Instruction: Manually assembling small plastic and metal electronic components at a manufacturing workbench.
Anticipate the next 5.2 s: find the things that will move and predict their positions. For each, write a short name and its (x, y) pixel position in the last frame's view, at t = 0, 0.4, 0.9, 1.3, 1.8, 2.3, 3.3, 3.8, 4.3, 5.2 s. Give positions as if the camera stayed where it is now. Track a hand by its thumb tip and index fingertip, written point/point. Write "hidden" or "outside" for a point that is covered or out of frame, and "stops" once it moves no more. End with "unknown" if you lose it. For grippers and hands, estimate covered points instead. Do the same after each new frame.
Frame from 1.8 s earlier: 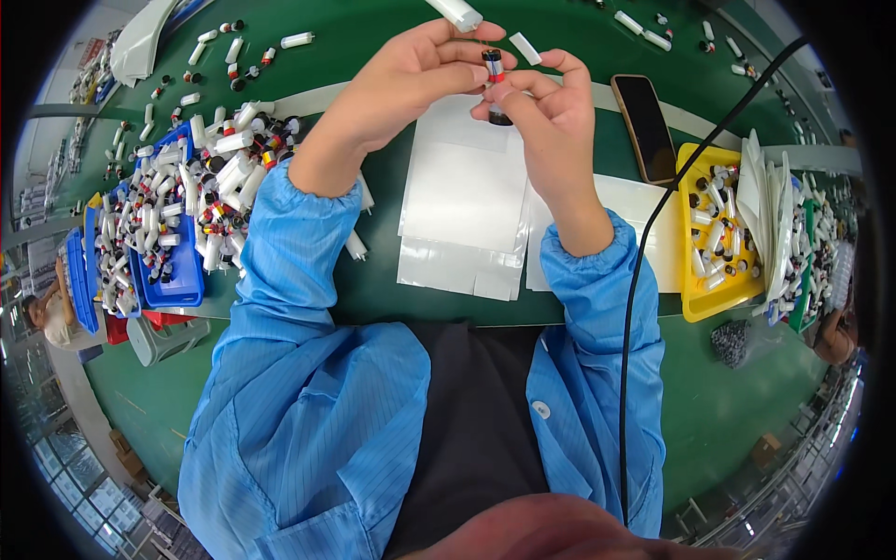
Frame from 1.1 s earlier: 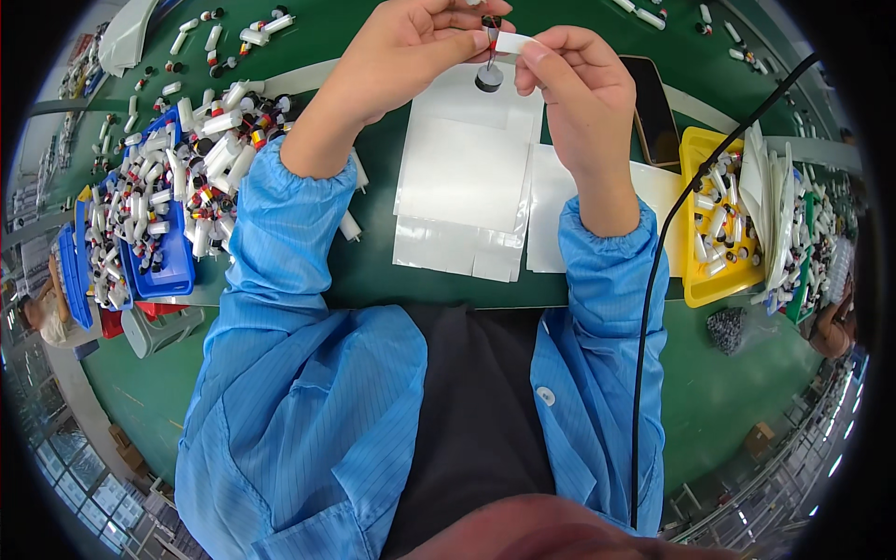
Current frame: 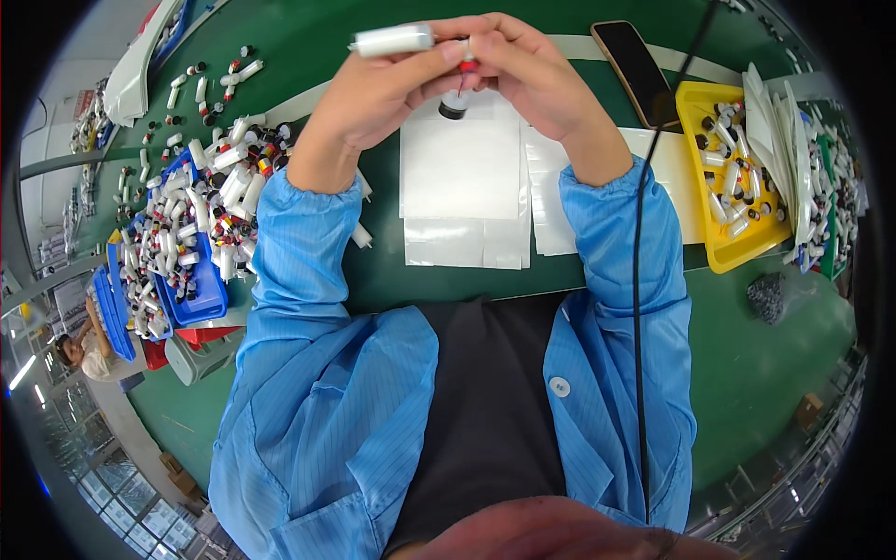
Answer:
white cylinder wired assembly: (417, 42) (308, 12) (278, 46) (256, 75) (256, 75) (256, 75) (256, 75) (256, 75) (256, 75) hidden
white cylinder wired assembly: hidden hidden outside outside (439, 21) (417, 26) (427, 48) (436, 56) (428, 61) (263, 66)
small white tape strip: hidden hidden hidden (487, 66) outside (503, 1) (481, 50) (482, 56) (482, 56) hidden
left hand: (452, 47)/(475, 26) (284, 49)/(274, 27) outside outside (415, 9)/(480, 13) (458, 48)/(459, 12) (459, 57)/(475, 28) (475, 64)/(483, 40) (446, 60)/(452, 32) (253, 5)/(239, 1)
right hand: (488, 38)/(469, 33) (507, 118)/(506, 111) (512, 123)/(512, 105) (490, 82)/(507, 57) (472, 62)/(496, 18) (484, 55)/(507, 19) (498, 56)/(499, 44) (491, 56)/(490, 50) (520, 29)/(513, 25) (533, 114)/(526, 100)

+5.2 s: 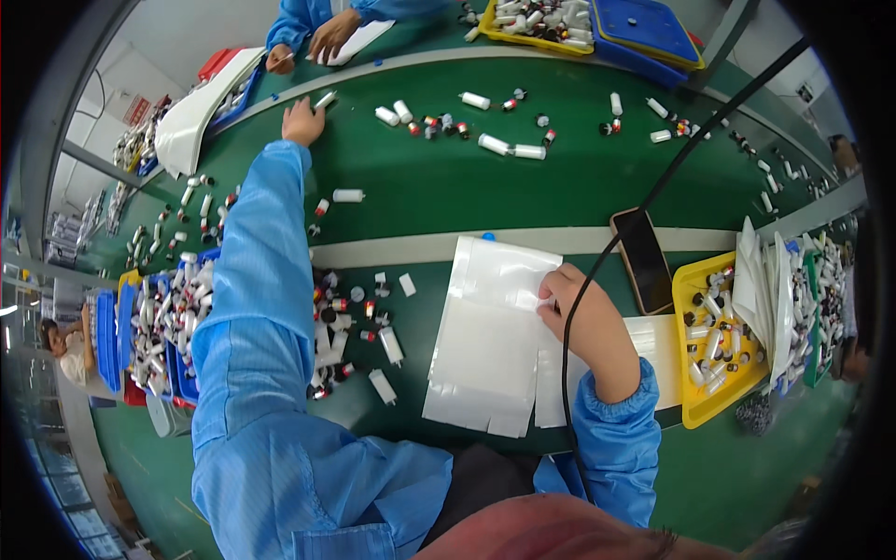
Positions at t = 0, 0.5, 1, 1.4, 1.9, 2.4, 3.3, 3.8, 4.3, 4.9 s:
white cylinder wired assembly: (322, 102) (386, 122) (497, 242) (471, 250) (506, 294) (490, 238) (493, 236) (487, 227) (490, 239) (496, 247)
small white tape strip: hidden hidden hidden (538, 216) (536, 224) (551, 210) (535, 226) (553, 212) (550, 241) (545, 238)
left hand: (325, 106)/(313, 95) (363, 107)/(377, 134) (474, 234)/(495, 263) (450, 231)/(479, 260) (499, 287)/(540, 262) (467, 221)/(512, 233) (506, 269)/(525, 249) (499, 250)/(508, 215) (505, 251)/(516, 229) (513, 261)/(521, 243)
right hand: (552, 306)/(549, 292) (553, 305)/(553, 287) (546, 295)/(559, 291) (516, 262)/(530, 227) (534, 262)/(530, 224) (502, 285)/(547, 224) (523, 279)/(534, 224) (528, 275)/(553, 221) (547, 267)/(566, 242) (521, 276)/(556, 248)

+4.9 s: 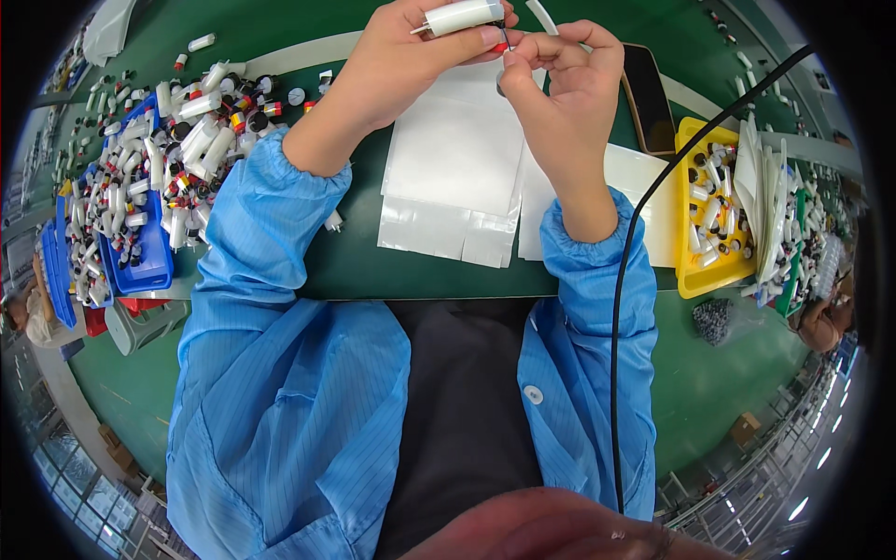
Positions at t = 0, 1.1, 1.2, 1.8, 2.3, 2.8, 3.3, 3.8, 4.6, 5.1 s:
white cylinder wired assembly: (476, 20) (479, 23) (479, 23) (477, 25) (486, 26) (487, 39) (490, 52) hidden hidden hidden
small white tape strip: (542, 17) (562, 45) (562, 45) (528, 51) (512, 50) (514, 58) hidden hidden hidden hidden
glossy white tape backing sheet: (454, 167) (454, 167) (454, 167) (454, 167) (454, 167) (454, 167) (454, 167) (454, 167) (458, 140) (457, 139)
left hand: (499, 34)/(510, 17) (501, 41)/(512, 21) (501, 42)/(512, 21) (496, 38)/(511, 20) (493, 45)/(519, 27) (506, 53)/(518, 39) (499, 56)/(518, 32) (211, 18)/(201, 5) unknown
right hand: (507, 60)/(556, 28) (512, 72)/(571, 46) (512, 73)/(571, 47) (508, 72)/(548, 48) (534, 54)/(531, 43) (521, 56)/(525, 40) (536, 57)/(506, 36) (519, 52)/(505, 54) (421, 118)/(423, 98) (423, 124)/(424, 101)

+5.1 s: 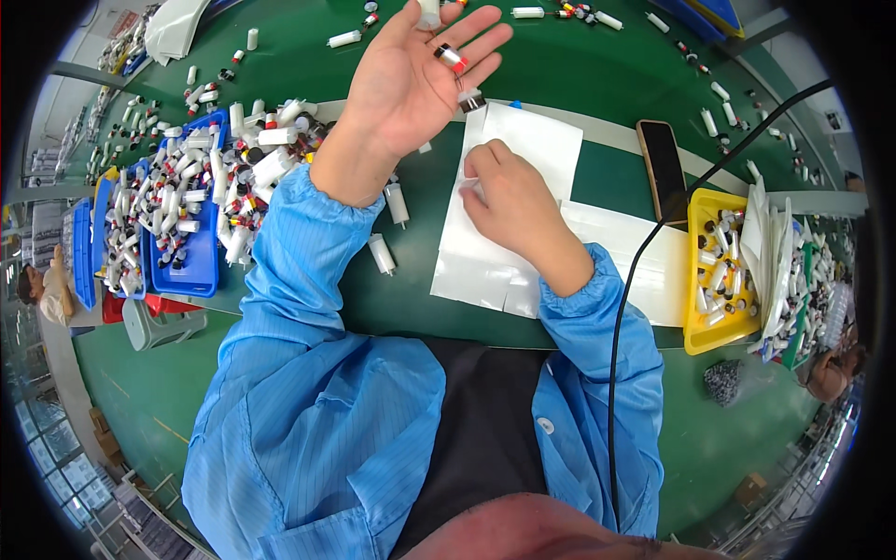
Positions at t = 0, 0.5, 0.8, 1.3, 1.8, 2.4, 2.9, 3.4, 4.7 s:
white cylinder wired assembly: (438, 36) (470, 66) (484, 82) (465, 215) (469, 226) (491, 79) (502, 64) (507, 68) (534, 109)
small white tape strip: hidden hidden hidden hidden hidden (548, 77) (575, 76) (589, 77) hidden
left hand: (410, 6)/(462, 14) (436, 19)/(478, 35) (437, 17)/(486, 31) (460, 229)/(468, 189) (462, 241)/(468, 196) (465, 14)/(534, 56) (519, 72)/(545, 69) (541, 86)/(547, 69) (556, 117)/(576, 99)
right hand: (474, 190)/(478, 170) (484, 189)/(481, 176) (482, 187)/(483, 170) (494, 158)/(495, 151) (492, 166)/(490, 161) (523, 123)/(562, 72) (532, 120)/(567, 88) (558, 119)/(594, 78) (566, 121)/(588, 89)

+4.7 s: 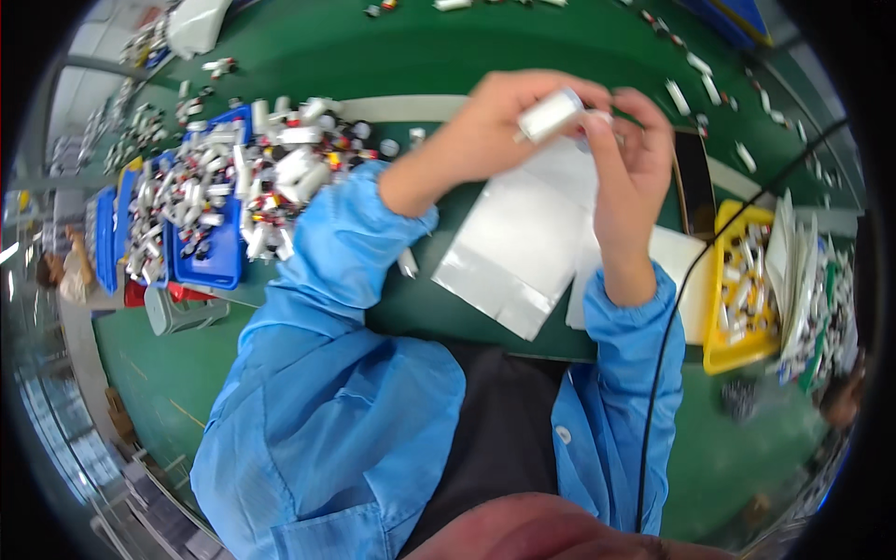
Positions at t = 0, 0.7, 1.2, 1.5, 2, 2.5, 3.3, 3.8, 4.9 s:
white cylinder wired assembly: (557, 112) (298, 48) hidden hidden hidden hidden hidden hidden hidden
white cylinder wired assembly: hidden hidden outside outside (541, 82) (559, 131) (574, 102) (535, 83) (527, 110)
small white tape strip: hidden hidden hidden hidden (561, 96) (591, 79) (664, 77) (623, 85) (557, 123)
left hand: (579, 120)/(600, 102) (288, 35)/(291, 20) outside outside (533, 52)/(553, 43) (538, 106)/(582, 95) (594, 174)/(613, 150) (571, 119)/(579, 83) (560, 126)/(574, 98)
right hand: (590, 125)/(613, 91) (533, 182)/(532, 167) (526, 193)/(528, 178) (521, 202)/(528, 183) (581, 119)/(552, 98) (592, 125)/(592, 85) (628, 131)/(661, 87) (580, 133)/(617, 102) (576, 122)/(580, 117)

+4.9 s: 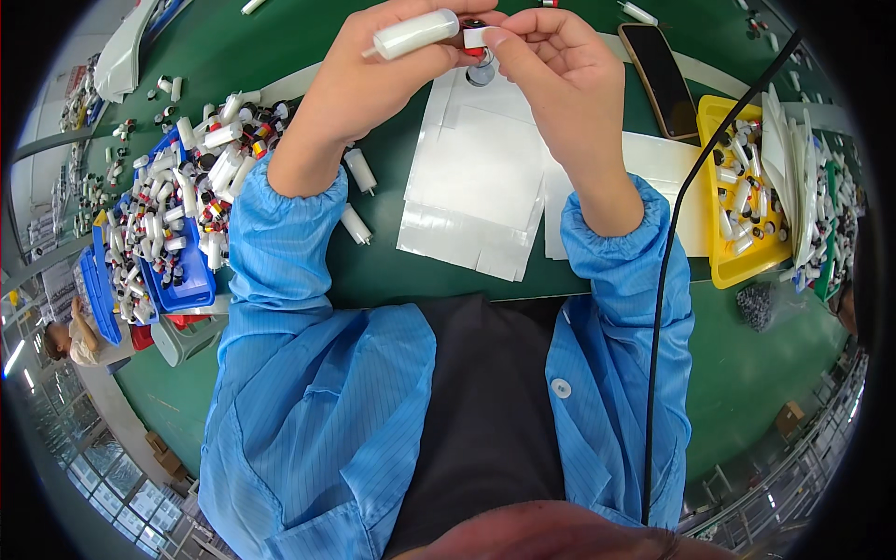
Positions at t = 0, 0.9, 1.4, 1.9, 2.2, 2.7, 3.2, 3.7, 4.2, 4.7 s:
white cylinder wired assembly: (435, 32) (323, 20) hidden hidden hidden hidden hidden hidden hidden hidden
white cylinder wired assembly: hidden hidden hidden (293, 14) (384, 17) (438, 27) (438, 1) outside (453, 0) (461, 17)
small white tape strip: hidden hidden hidden hidden hidden hidden outside outside (509, 24) (499, 29)
left hand: (475, 39)/(489, 7) (276, 30)/outside (243, 10)/(235, 9) outside outside outside outside (491, 17)/outside (488, 23)/outside (503, 38)/(509, 14)
right hand: (497, 31)/(502, 25) (482, 74)/(482, 60) (491, 102)/(482, 91) (472, 140)/(483, 116) (475, 134)/(481, 109) (469, 135)/(473, 100) (470, 55)/outside (502, 48)/outside (534, 28)/(527, 15) (517, 26)/(518, 18)

